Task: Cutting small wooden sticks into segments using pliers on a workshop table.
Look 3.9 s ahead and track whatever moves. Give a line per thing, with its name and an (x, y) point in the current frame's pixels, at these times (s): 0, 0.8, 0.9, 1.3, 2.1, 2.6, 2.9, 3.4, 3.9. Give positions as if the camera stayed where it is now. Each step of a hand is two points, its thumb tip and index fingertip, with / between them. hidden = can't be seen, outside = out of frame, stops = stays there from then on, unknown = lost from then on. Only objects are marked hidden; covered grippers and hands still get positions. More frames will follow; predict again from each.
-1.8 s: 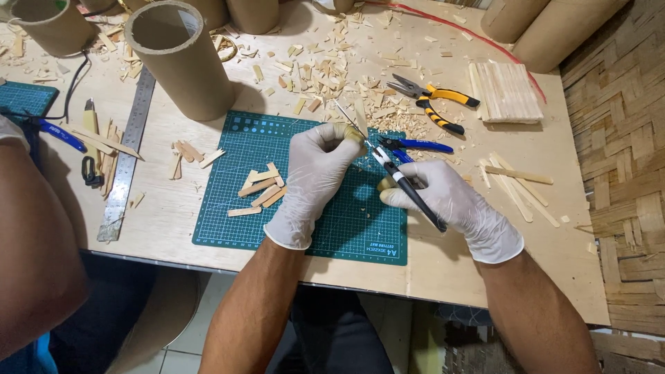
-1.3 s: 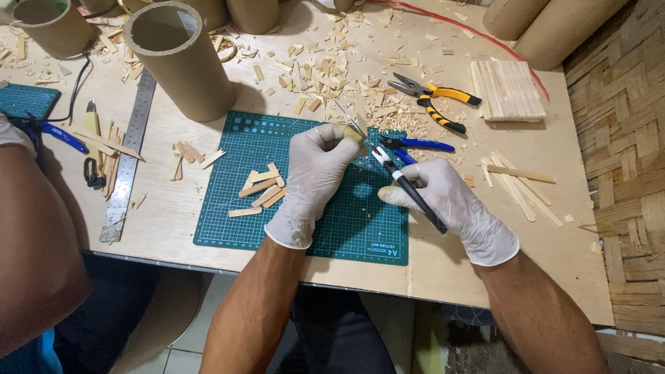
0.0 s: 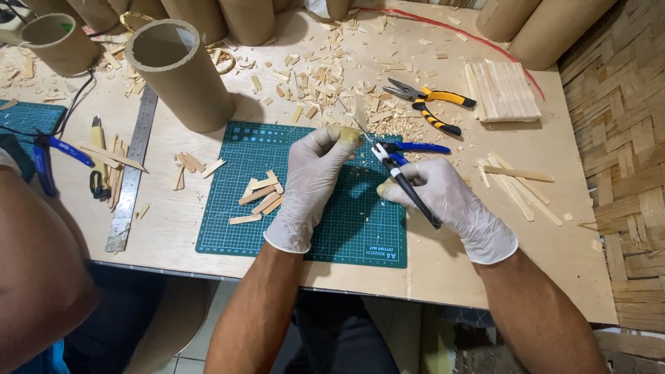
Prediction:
black and white scissors: (380, 152) (382, 151) (380, 156) (375, 169) (376, 156) stops
short flat wooden stick piece: (359, 117) (344, 142) (340, 125) (336, 121) (325, 123) (343, 123) (342, 120) (350, 131) (352, 137)
left hand: (363, 131)/(362, 135) (347, 128)/(344, 141) (341, 118)/(345, 121) (344, 133)/(351, 113) (326, 116)/(326, 123) (344, 121)/(340, 131) (353, 125)/(353, 132) (364, 135)/(367, 145) (364, 137)/(369, 145)
right hand: (377, 193)/(385, 195) (378, 194)/(382, 195) (378, 200)/(378, 200) (382, 210)/(381, 217) (375, 204)/(375, 195) (373, 204)/(376, 198) (368, 198)/(378, 190) (370, 193)/(399, 191) (367, 194)/(403, 197)

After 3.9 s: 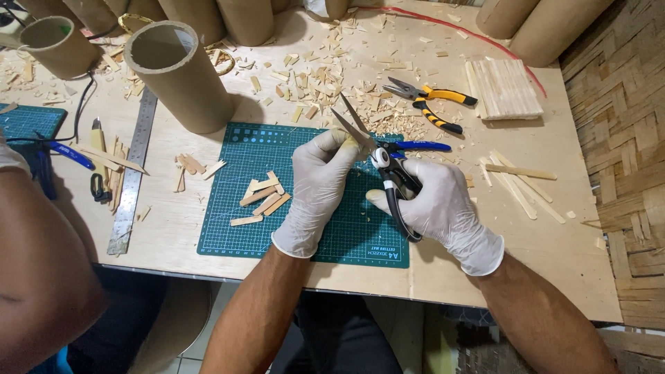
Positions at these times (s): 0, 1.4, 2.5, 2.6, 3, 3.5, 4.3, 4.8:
black and white scissors: (380, 158) (387, 154) (391, 164) (391, 164) (392, 161) (390, 161) (388, 157) (391, 173)
short flat wooden stick piece: (353, 137) (340, 117) (359, 129) (359, 131) (362, 129) (360, 130) (335, 115) (384, 146)
left hand: (365, 138)/(370, 145) (355, 131)/(356, 135) (371, 152)/(377, 154) (371, 152)/(378, 153) (371, 151)/(378, 152) (371, 152)/(376, 151) (348, 126)/(349, 129) (394, 163)/(390, 156)
right hand: (369, 195)/(405, 197) (385, 199)/(388, 202) (387, 204)/(417, 205) (388, 204)/(417, 203) (390, 203)/(416, 206) (395, 206)/(414, 207) (405, 205)/(419, 172) (395, 156)/(396, 142)

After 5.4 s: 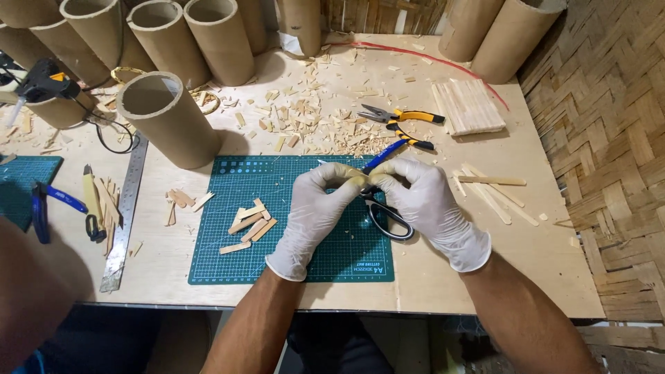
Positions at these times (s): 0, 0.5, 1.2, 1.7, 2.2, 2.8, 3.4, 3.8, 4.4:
short flat wooden stick piece: (366, 180) (348, 171) (346, 164) (354, 169) (329, 157) (167, 209) hidden hidden hidden
left hand: (366, 181)/(366, 174) (359, 170)/(358, 169) (358, 165)/(353, 165) (364, 174)/(359, 165) (326, 161)/(328, 151) (174, 217)/(162, 198) (231, 217)/(230, 204) (249, 212)/(253, 212) (238, 219)/(241, 219)
right hand: (369, 175)/(371, 173) (366, 177)/(370, 172) (365, 172)/(374, 176) (366, 174)/(369, 169) (373, 166)/(375, 155) (377, 167)/(375, 158) (450, 273)/(443, 267) outside (326, 348)/(319, 349)

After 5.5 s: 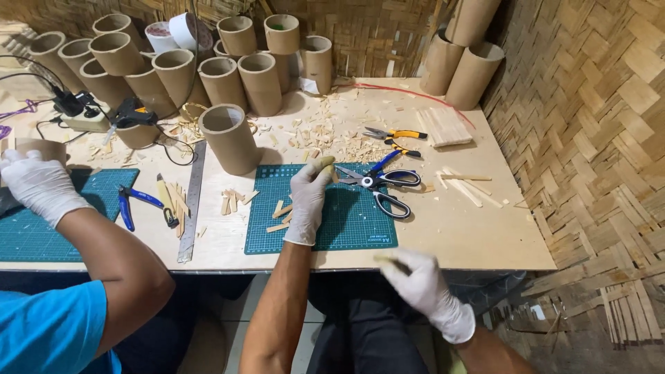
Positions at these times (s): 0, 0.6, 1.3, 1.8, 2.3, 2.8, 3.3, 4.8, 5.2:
black and white scissors: (367, 182) (370, 179) (361, 169) (346, 174) (343, 181) (344, 181) (344, 183) (341, 180) (350, 178)
short flat wooden stick piece: (334, 173) (333, 169) (320, 161) (314, 159) stops
left hand: (332, 167)/(332, 157) (329, 161)/(329, 166) (322, 162)/(318, 161) (317, 158)/(315, 166) (319, 158)/(316, 168) (320, 160)/(316, 168) (321, 162)/(316, 170) (324, 161)/(323, 164) (319, 159)/(321, 164)
right hand: (381, 264)/(375, 256) (386, 200)/(394, 182) (359, 189)/(358, 182) (351, 196)/(354, 202) (347, 206)/(353, 205) (352, 209)/(357, 208) (349, 206)/(359, 208) (347, 206)/(356, 196) (360, 205)/(362, 203)

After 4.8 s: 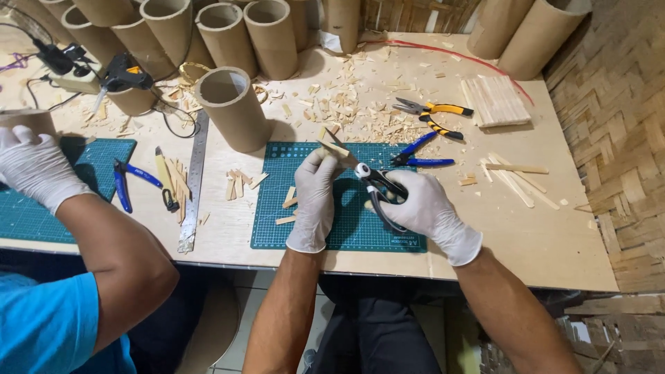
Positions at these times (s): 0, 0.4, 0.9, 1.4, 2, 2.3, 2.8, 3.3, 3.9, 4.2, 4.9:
black and white scissors: (363, 170) (372, 168) (376, 172) (370, 170) (378, 175) (376, 177) (376, 178) (375, 178) (377, 173) (376, 167) (373, 177)
short flat wooden stick piece: (335, 149) (331, 148) (339, 146) (336, 146) (346, 149) (352, 151) (353, 152) (353, 153) (356, 149) (358, 142) (349, 150)
left hand: (343, 151)/(343, 154) (337, 148)/(339, 153) (343, 151)/(344, 151) (348, 152)/(349, 154) (353, 160)/(355, 162) (357, 165)/(358, 164) (358, 168)/(361, 166) (357, 168)/(361, 165) (359, 162)/(359, 161) (361, 157)/(362, 155) (342, 150)/(353, 142)
right hand: (368, 205)/(380, 192) (384, 204)/(386, 201) (388, 204)/(392, 200) (377, 206)/(384, 197) (390, 203)/(389, 202) (391, 209)/(388, 202) (388, 209)/(394, 210) (383, 208)/(399, 211) (385, 202)/(398, 205) (382, 199)/(393, 199) (384, 209)/(383, 205)

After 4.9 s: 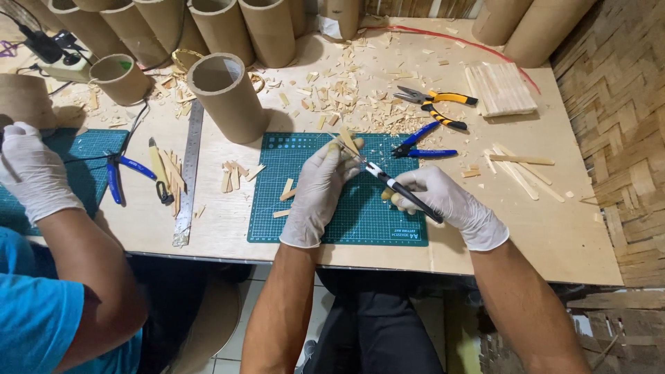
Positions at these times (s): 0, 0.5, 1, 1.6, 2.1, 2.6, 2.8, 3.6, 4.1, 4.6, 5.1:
black and white scissors: (373, 169) (371, 177) (376, 168) (374, 168) (375, 164) (371, 166) (372, 167) (371, 169) (372, 164) (373, 164) (386, 159)
short flat wooden stick piece: (349, 141) (330, 140) (331, 143) (342, 148) (344, 145) (341, 146) (345, 149) (347, 151) (349, 145) (347, 142) (343, 141)
left hand: (341, 141)/(353, 132) (320, 139)/(328, 127) (331, 139)/(327, 136) (343, 145)/(338, 145) (351, 148)/(348, 143) (356, 149)/(359, 152) (361, 148)/(363, 157) (363, 149)/(363, 157) (362, 148)/(361, 150) (361, 153)/(361, 152) (354, 151)/(357, 149)
right hand: (385, 202)/(384, 198) (385, 208)/(384, 201) (388, 204)/(384, 193) (383, 203)/(383, 198) (383, 201)/(386, 190) (381, 199)/(396, 192) (378, 199)/(397, 192) (377, 203)/(399, 196) (378, 199)/(395, 191) (383, 199)/(390, 191) (403, 189)/(403, 185)

